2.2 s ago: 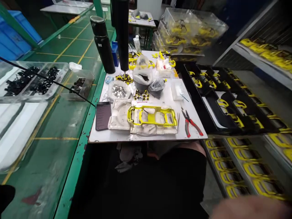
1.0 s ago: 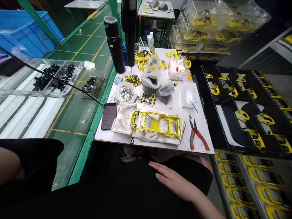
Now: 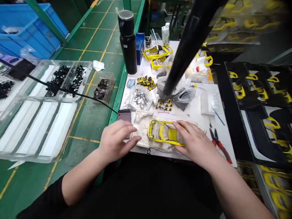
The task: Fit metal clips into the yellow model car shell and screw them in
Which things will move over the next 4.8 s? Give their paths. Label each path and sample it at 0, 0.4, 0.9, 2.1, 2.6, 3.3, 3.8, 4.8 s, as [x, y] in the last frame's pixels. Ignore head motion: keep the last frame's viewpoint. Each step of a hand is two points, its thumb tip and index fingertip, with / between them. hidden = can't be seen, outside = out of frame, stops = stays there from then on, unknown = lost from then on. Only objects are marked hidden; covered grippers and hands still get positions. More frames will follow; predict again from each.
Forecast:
thin blue brush: [219, 117] [219, 117] [219, 117] [219, 117] [219, 117] [222, 118] [218, 115] [239, 129]
left hand: [137, 140]/[134, 132] [149, 149]/[144, 146] [153, 141]/[149, 133] [150, 140]/[153, 130] [149, 140]/[153, 130] [147, 138]/[152, 129] [148, 136]/[151, 130] [149, 137]/[151, 130]
right hand: [176, 143]/[173, 123] [174, 143]/[166, 122] [175, 141]/[167, 123] [174, 142]/[174, 127] [183, 143]/[183, 129] [223, 125]/[229, 120] [215, 122]/[216, 119] [273, 144]/[278, 146]

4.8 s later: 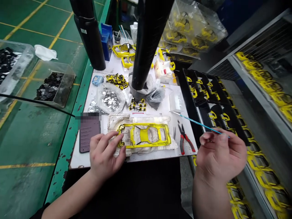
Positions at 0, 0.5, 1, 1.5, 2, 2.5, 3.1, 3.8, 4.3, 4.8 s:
thin blue brush: [198, 123] [151, 141] [142, 141] [143, 140] [146, 136] [141, 129] [141, 129] [196, 111] [190, 109] [186, 114]
left hand: [123, 144]/[124, 135] [130, 149]/[122, 137] [131, 149]/[120, 136] [130, 149]/[120, 135] [130, 148]/[120, 135] [130, 148]/[120, 134] [129, 148]/[120, 134] [117, 141]/[116, 131] [114, 103]/[111, 102] [110, 101]/[108, 102]
right hand: [220, 133]/[223, 134] [170, 137]/[172, 138] [160, 136]/[163, 137] [159, 136]/[162, 137] [165, 133]/[167, 134] [158, 127]/[162, 129] [157, 127]/[160, 128] [207, 118]/[209, 118] [192, 113]/[191, 111] [175, 134]/[176, 137]

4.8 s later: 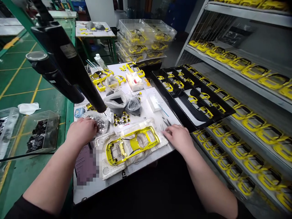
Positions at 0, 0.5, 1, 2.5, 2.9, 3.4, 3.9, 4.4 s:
metal tweezers: [162, 128] [166, 128] [165, 133] [150, 142] [150, 143] [143, 146] [123, 155] [121, 156]
small silver metal clip: hidden hidden hidden hidden hidden [98, 126] [118, 155] [120, 158]
left hand: [96, 127]/[96, 128] [96, 128]/[98, 129] [94, 125]/[97, 122] [100, 127]/[101, 128] [92, 124]/[97, 122] [96, 129]/[95, 128] [115, 158]/[111, 156] [114, 160]/[110, 160]
right hand: [164, 131]/[166, 134] [167, 132]/[167, 131] [166, 136]/[165, 134] [152, 143]/[149, 142] [152, 144]/[149, 143] [146, 147]/[142, 146] [125, 155]/[125, 153] [121, 157]/[120, 157]

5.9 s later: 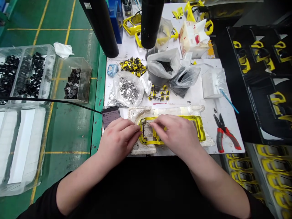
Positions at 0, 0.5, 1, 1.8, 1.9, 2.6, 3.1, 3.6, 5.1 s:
metal tweezers: [152, 122] [152, 123] [153, 122] [186, 129] [188, 130] [189, 132] [181, 134] [167, 142] [152, 140]
small silver metal clip: hidden hidden hidden hidden hidden [127, 87] [144, 112] [153, 140] [146, 140]
left hand: [141, 132]/[141, 130] [141, 132]/[143, 125] [142, 131]/[141, 126] [127, 96]/[127, 97] [126, 95]/[128, 97] [125, 91]/[129, 89] [141, 116]/[145, 114] [153, 141]/[160, 132] [139, 143]/[138, 141]
right hand: [152, 122]/[156, 127] [151, 123]/[156, 127] [152, 123]/[158, 128] [184, 130]/[185, 129] [186, 131]/[186, 130] [187, 134]/[186, 133] [181, 136]/[179, 134] [168, 143]/[168, 142] [155, 138]/[161, 144]

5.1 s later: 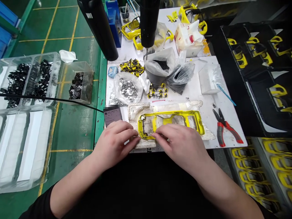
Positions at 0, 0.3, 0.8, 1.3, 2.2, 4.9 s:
metal tweezers: [151, 135] [152, 136] [151, 136] [151, 136] [218, 125] [245, 163]
black electric screwdriver: [149, 19] [149, 19] [149, 19] [149, 19] [149, 19] outside
left hand: [139, 137]/[138, 136] [141, 141]/[142, 138] [140, 142]/[141, 138] [139, 140]/[144, 136] [138, 140]/[142, 137] [177, 77]/[179, 77]
right hand: [154, 133]/[161, 139] [153, 135]/[161, 141] [155, 135]/[162, 143] [155, 135]/[162, 144] [222, 130]/[220, 126] unknown

